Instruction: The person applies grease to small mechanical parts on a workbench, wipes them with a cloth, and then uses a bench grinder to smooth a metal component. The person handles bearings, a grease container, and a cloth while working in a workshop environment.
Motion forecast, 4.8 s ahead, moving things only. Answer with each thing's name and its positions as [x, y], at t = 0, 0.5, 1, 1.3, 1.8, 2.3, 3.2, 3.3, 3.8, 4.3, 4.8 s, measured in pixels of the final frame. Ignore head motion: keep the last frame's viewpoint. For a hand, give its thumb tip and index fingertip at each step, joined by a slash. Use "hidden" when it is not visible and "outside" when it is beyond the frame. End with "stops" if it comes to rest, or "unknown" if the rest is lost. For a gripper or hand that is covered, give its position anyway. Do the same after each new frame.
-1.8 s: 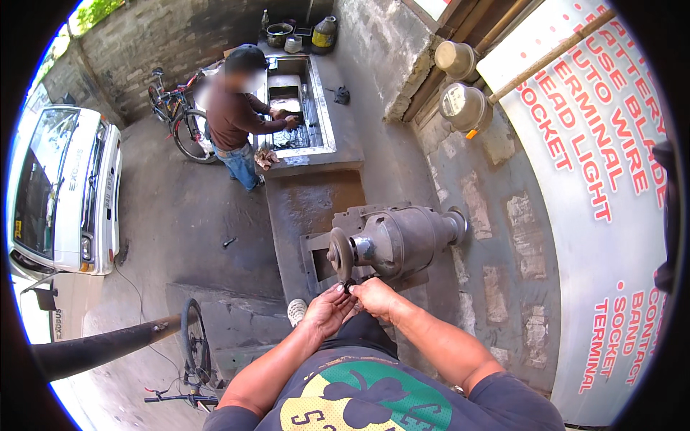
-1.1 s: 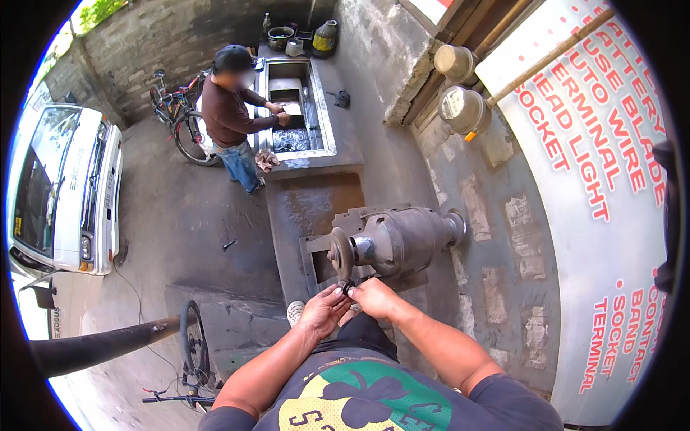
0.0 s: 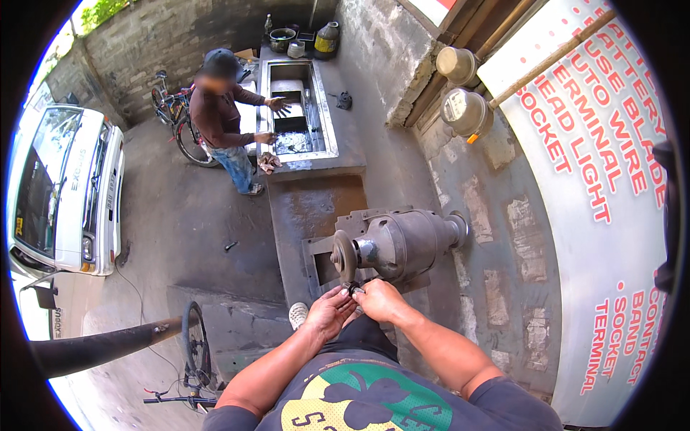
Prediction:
small metal pinion gear shaft: [353, 289] [353, 297] [353, 288] [349, 292] [354, 296] [352, 297] [349, 287] [349, 291] [363, 304] [355, 294] [351, 287]
left hand: [344, 291]/[345, 285] [347, 299]/[344, 285] [344, 288]/[350, 288] [345, 298]/[347, 286] [346, 300]/[338, 286] [348, 299]/[335, 285] [350, 292]/[335, 283] [350, 299]/[333, 283] [356, 317]/[345, 292] [345, 308]/[339, 301] [342, 297]/[333, 299]
right hand: [356, 295]/[363, 300] [359, 305]/[363, 307] [355, 291]/[366, 298] [358, 303]/[362, 299] [361, 306]/[363, 297] [359, 301]/[359, 295] [354, 295]/[353, 292] [355, 299]/[352, 292] [355, 316]/[356, 293] [352, 303]/[349, 290] [350, 288]/[346, 294]

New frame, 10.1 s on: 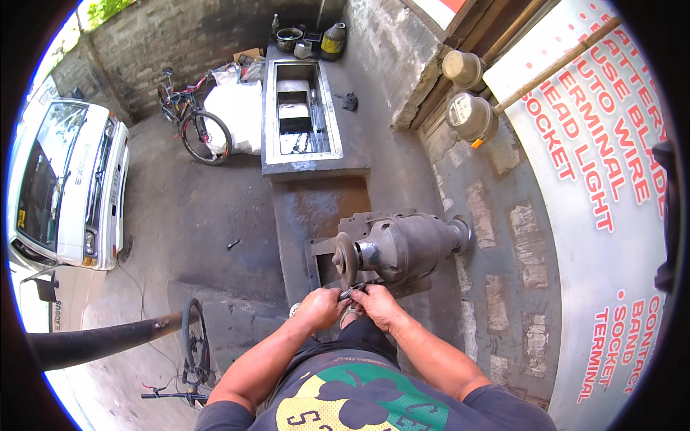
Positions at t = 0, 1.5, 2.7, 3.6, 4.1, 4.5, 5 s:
left hand: [348, 302]/[337, 301] [347, 302]/[336, 300] [343, 305]/[334, 303] [354, 315]/[345, 318] [353, 303]/[347, 303] [360, 302]/[352, 310] [356, 307]/[352, 315]
right hand: [351, 293]/[349, 300] [353, 298]/[350, 298] [345, 297]/[341, 300] [347, 307]/[344, 309] [346, 294]/[345, 299] [347, 289]/[354, 296] [346, 298]/[344, 298]

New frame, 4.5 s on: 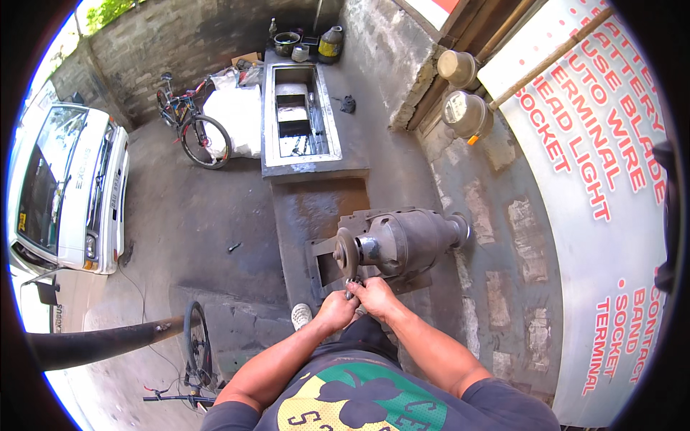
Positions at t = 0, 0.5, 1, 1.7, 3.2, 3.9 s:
left hand: [360, 298]/[353, 307] [357, 303]/[354, 311] [356, 307]/[354, 313] [353, 304]/[345, 307] [355, 304]/[351, 309] [360, 312]/[352, 322]
right hand: [348, 285]/[355, 292] [347, 294]/[345, 294] [347, 289]/[354, 294] [346, 298]/[347, 292] [348, 292]/[345, 299] [351, 303]/[347, 298]

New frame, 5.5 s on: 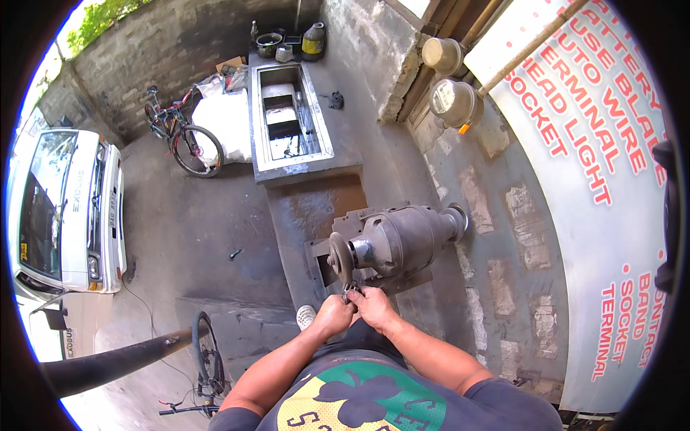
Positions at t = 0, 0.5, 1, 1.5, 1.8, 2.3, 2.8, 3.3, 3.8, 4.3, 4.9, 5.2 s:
small metal pinion gear shaft: [349, 290] [346, 297] [349, 300] [353, 298] [351, 305] [353, 285] [350, 293] [353, 285] [354, 284] [353, 292] [355, 287] [357, 287]
left hand: [357, 303]/[352, 306] [350, 310]/[349, 297] [339, 315]/[334, 291] [341, 312]/[337, 293] [358, 314]/[358, 307] [359, 300]/[365, 304] [350, 303]/[341, 300] [351, 296]/[339, 297] [355, 297]/[343, 300] [360, 296]/[363, 307] [364, 285]/[368, 297] [364, 282]/[368, 295]
right hand: [348, 291]/[348, 296] [346, 307]/[346, 288] [351, 311]/[348, 291] [358, 308]/[354, 287] [354, 312]/[352, 294] [351, 290]/[355, 294] [348, 299]/[348, 291] [351, 288]/[347, 293] [353, 286]/[351, 296] [358, 283]/[351, 296] [359, 278]/[355, 295] [359, 277]/[356, 292]

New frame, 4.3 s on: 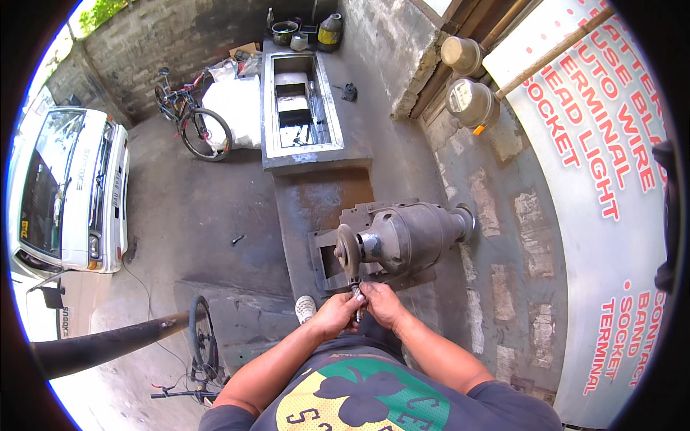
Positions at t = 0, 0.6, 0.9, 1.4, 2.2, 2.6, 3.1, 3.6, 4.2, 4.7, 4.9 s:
small metal pinion gear shaft: [356, 292] [359, 286] [360, 286] [360, 289] [359, 290] [358, 290] [355, 288] [354, 286] [353, 303] [305, 314] [277, 344]
left hand: [363, 296]/[365, 307] [368, 285]/[371, 298] [368, 283]/[371, 295] [372, 290]/[368, 305] [374, 306]/[366, 317] [368, 310]/[363, 315] [365, 295]/[367, 305] [366, 293]/[367, 303] [361, 311]/[363, 304] [319, 314]/[316, 311] [289, 342]/[286, 340]
right hand: [362, 283]/[354, 295] [363, 278]/[358, 294] [363, 277]/[359, 291] [365, 279]/[357, 288] [366, 287]/[356, 290] [364, 294]/[353, 288] [362, 283]/[355, 293] [360, 281]/[356, 292] [356, 311]/[360, 291] [402, 266]/[397, 272] [393, 256]/[393, 259]

